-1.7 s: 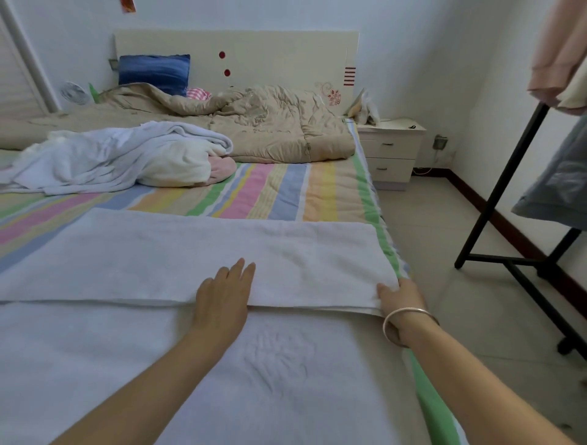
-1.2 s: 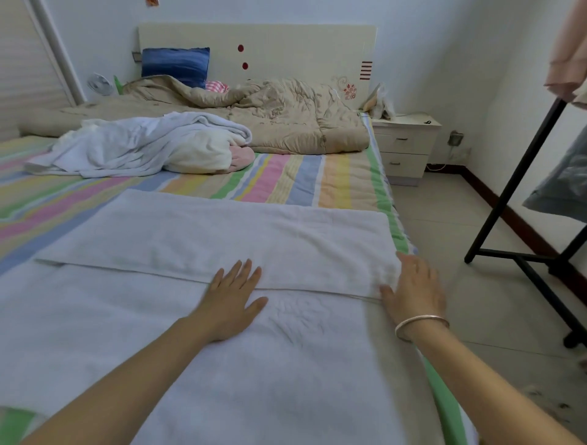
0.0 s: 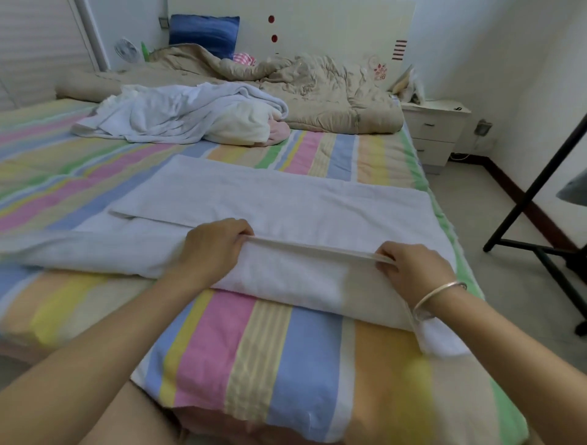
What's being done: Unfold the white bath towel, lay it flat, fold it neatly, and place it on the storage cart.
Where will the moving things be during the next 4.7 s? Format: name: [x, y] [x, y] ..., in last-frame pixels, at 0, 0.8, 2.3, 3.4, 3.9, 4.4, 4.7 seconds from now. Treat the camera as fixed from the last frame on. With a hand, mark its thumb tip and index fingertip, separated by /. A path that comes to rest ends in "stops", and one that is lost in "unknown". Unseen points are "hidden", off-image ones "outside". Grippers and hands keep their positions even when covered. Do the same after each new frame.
white bath towel: [266, 243] [293, 224] [259, 202] [243, 202] [246, 205] [270, 211] [270, 211]
left hand: [243, 235]/[249, 235] [278, 192]/[285, 190] [169, 185]/[153, 197] [165, 159]/[164, 160] [171, 171]/[176, 152] [223, 195]/[222, 181] [318, 215]/[310, 198]
right hand: [380, 258]/[378, 261] [387, 202]/[386, 199] [217, 171]/[227, 181] [203, 169]/[223, 180] [212, 168]/[220, 160] [345, 211]/[361, 203] [398, 221]/[408, 211]

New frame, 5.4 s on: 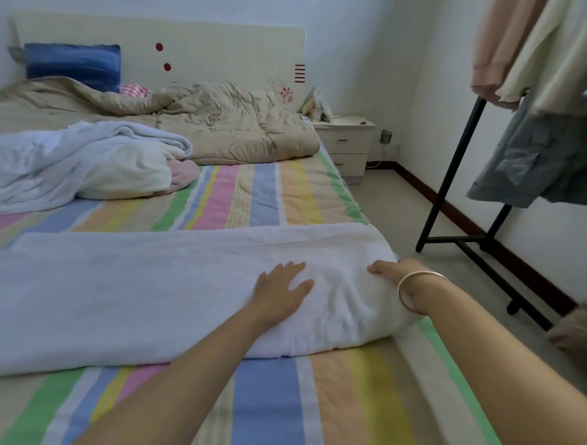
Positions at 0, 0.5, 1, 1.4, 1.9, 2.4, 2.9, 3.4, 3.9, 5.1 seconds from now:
white bath towel: [183, 294] [113, 288] [95, 290] [120, 301] [124, 298] [110, 294] [114, 298] [143, 278] [197, 277] [133, 326]
left hand: [312, 277]/[305, 260] [134, 284]/[152, 275] [106, 290]/[117, 283] [151, 262]/[138, 259] [160, 261]/[142, 275] [34, 333]/[46, 328] outside [71, 204]/[69, 209] [243, 317]/[249, 279] [31, 283]/outside
right hand: [369, 267]/[383, 272] [175, 242]/[200, 236] [203, 247]/[202, 237] [210, 273]/[227, 248] [201, 272]/[215, 245] [116, 301]/[136, 271] [112, 307]/[132, 273] [128, 258]/[161, 247] [239, 236]/[243, 263] [110, 360]/[135, 363]

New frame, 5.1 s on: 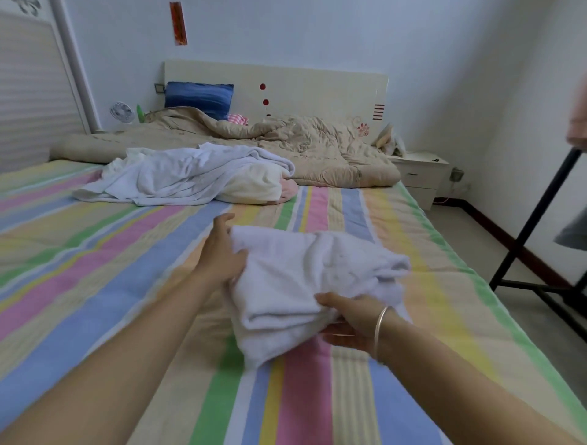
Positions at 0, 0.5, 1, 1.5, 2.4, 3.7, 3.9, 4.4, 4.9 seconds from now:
white bath towel: [312, 284] [279, 307] [279, 307] [275, 311] [249, 316] outside outside outside outside
left hand: [245, 248]/[230, 215] [259, 261]/[256, 232] [278, 286]/[267, 259] [208, 304]/[187, 292] [206, 298]/[198, 309] unknown
right hand: [312, 298]/[318, 306] [286, 279]/[299, 286] [311, 270]/[334, 262] [334, 300]/[349, 310] [317, 314]/[324, 326] outside outside outside outside

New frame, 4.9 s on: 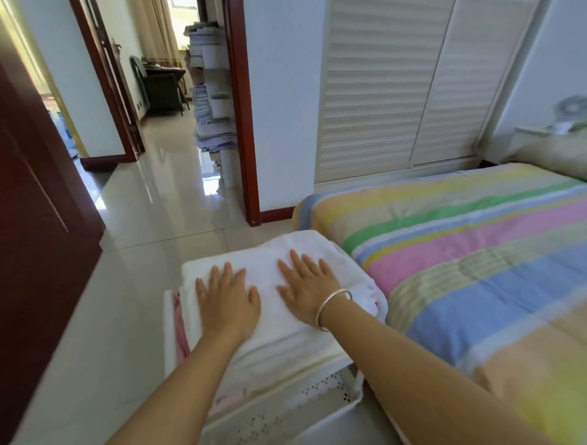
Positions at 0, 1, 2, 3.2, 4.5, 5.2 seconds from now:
left hand: [250, 282]/[240, 264] outside outside outside outside unknown

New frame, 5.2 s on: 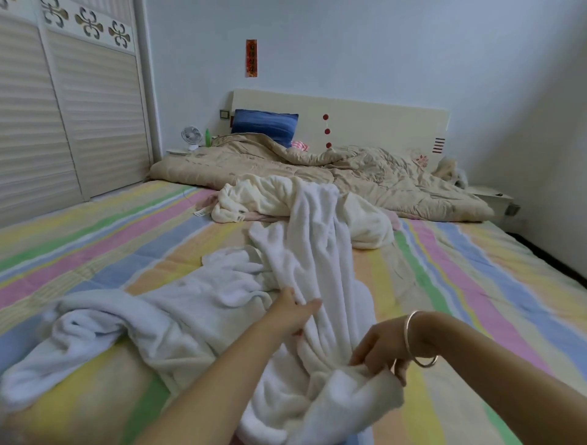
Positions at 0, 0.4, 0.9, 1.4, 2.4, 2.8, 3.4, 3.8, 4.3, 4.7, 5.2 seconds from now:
white bath towel: [266, 317] [268, 338] [275, 356] [360, 386] [429, 317] [421, 343] [426, 353] [496, 375] [555, 400] [477, 382] [468, 318]
left hand: [319, 301]/[299, 294] [348, 390]/[372, 397] [321, 361]/[326, 353] [448, 388]/[412, 338] [318, 223]/[314, 207] [458, 314]/[450, 307] [580, 400]/[575, 396] outside outside [512, 360]/[480, 334] [461, 249]/[457, 245]
right hand: [370, 368]/[348, 371] [386, 280]/[387, 281] [383, 307]/[387, 305] outside [570, 262]/[569, 275] [558, 312]/[581, 290] outside outside outside outside [574, 281]/[576, 285]

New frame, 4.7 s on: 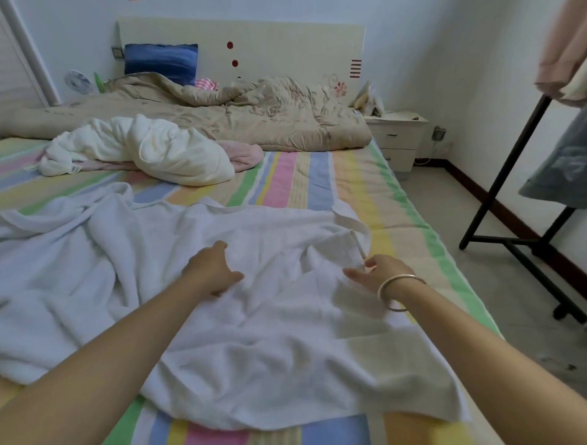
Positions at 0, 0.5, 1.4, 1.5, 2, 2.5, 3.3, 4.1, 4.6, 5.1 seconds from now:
white bath towel: [197, 298] [275, 242] [243, 247] [234, 248] [227, 260] [227, 268] [227, 289] [227, 289] [285, 236] [289, 213]
left hand: [241, 274]/[226, 254] [276, 175]/[274, 171] [299, 320]/[291, 320] [279, 333]/[267, 326] [213, 375]/[214, 369] [191, 392]/[200, 382] [200, 372]/[194, 384] [308, 261]/[306, 250] [308, 199]/[305, 182] [296, 183]/[300, 186]
right hand: [344, 268]/[361, 272] [383, 194]/[385, 198] [410, 328]/[391, 313] [426, 336]/[399, 310] [451, 367]/[443, 370] [494, 390]/[476, 392] [450, 367]/[434, 375] [331, 303]/[321, 272] [357, 201]/[359, 184] [343, 218]/[346, 226]

